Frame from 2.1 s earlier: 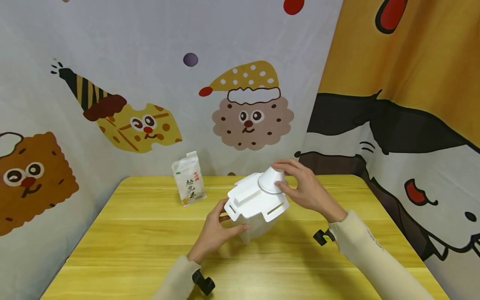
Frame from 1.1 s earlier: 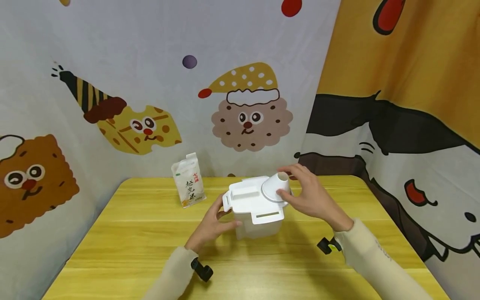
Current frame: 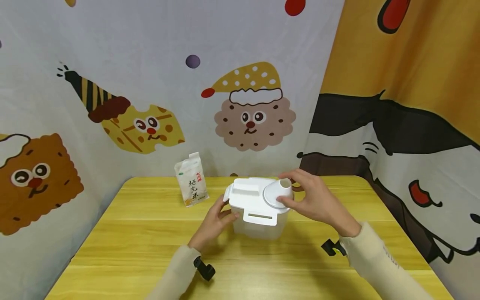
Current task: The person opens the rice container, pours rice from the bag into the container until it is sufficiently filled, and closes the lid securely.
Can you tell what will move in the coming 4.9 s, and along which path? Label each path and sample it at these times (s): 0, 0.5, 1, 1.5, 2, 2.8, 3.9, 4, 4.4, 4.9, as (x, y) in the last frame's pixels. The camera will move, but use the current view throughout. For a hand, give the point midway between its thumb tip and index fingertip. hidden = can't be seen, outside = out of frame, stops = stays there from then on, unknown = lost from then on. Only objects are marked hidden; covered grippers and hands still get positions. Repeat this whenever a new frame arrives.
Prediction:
right hand: (279, 191) (277, 196) (278, 197) (275, 200) (270, 203) (275, 213) (282, 207) stops

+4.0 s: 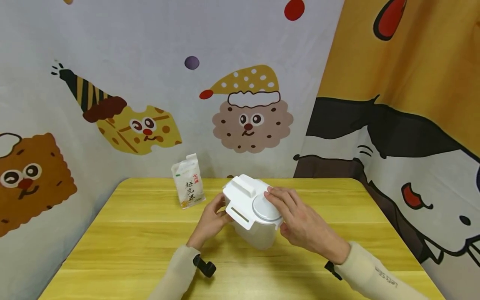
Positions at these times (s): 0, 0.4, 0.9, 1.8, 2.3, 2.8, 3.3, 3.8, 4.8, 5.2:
right hand: (280, 209) (280, 209) (279, 210) (274, 213) (273, 194) (263, 180) (252, 178) (246, 183) (247, 181) (254, 172)

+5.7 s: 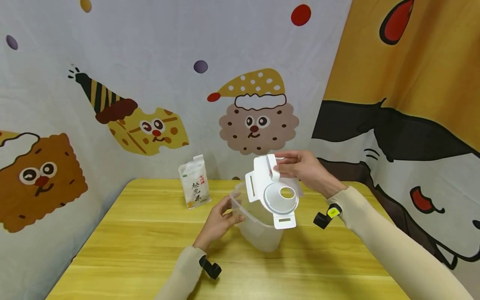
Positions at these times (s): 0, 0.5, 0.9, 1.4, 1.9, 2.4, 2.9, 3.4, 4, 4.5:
white container lid with spout: (273, 188) (291, 185) (309, 190) (315, 202) (315, 215) (318, 224) (320, 226) (323, 220) stops
right hand: (277, 162) (299, 159) (319, 166) (323, 178) (321, 193) (322, 204) (322, 206) (324, 202) (309, 202) (287, 213)

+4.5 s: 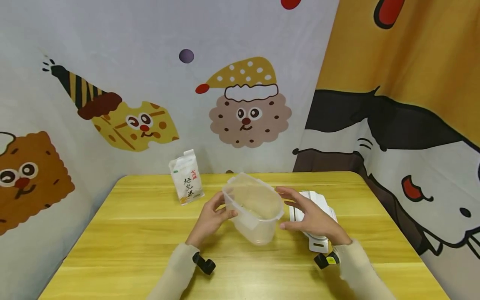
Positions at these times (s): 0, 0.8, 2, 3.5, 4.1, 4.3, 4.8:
left hand: (236, 201) (236, 201) (181, 173) (188, 185) (189, 187) (189, 188) (191, 192)
right hand: (281, 207) (270, 209) stops

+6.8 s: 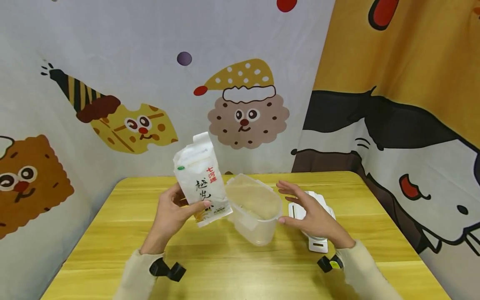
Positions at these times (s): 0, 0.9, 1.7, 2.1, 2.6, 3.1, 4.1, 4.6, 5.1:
white rice bag: (202, 180) (248, 188) (281, 191) (293, 194) (302, 197) stops
left hand: (205, 194) (252, 202) (288, 203) (299, 204) (311, 206) (318, 206) (318, 203) stops
right hand: (281, 201) (275, 196) (296, 193) (307, 193) (315, 193) (318, 195) (315, 197) (313, 198) (311, 197)

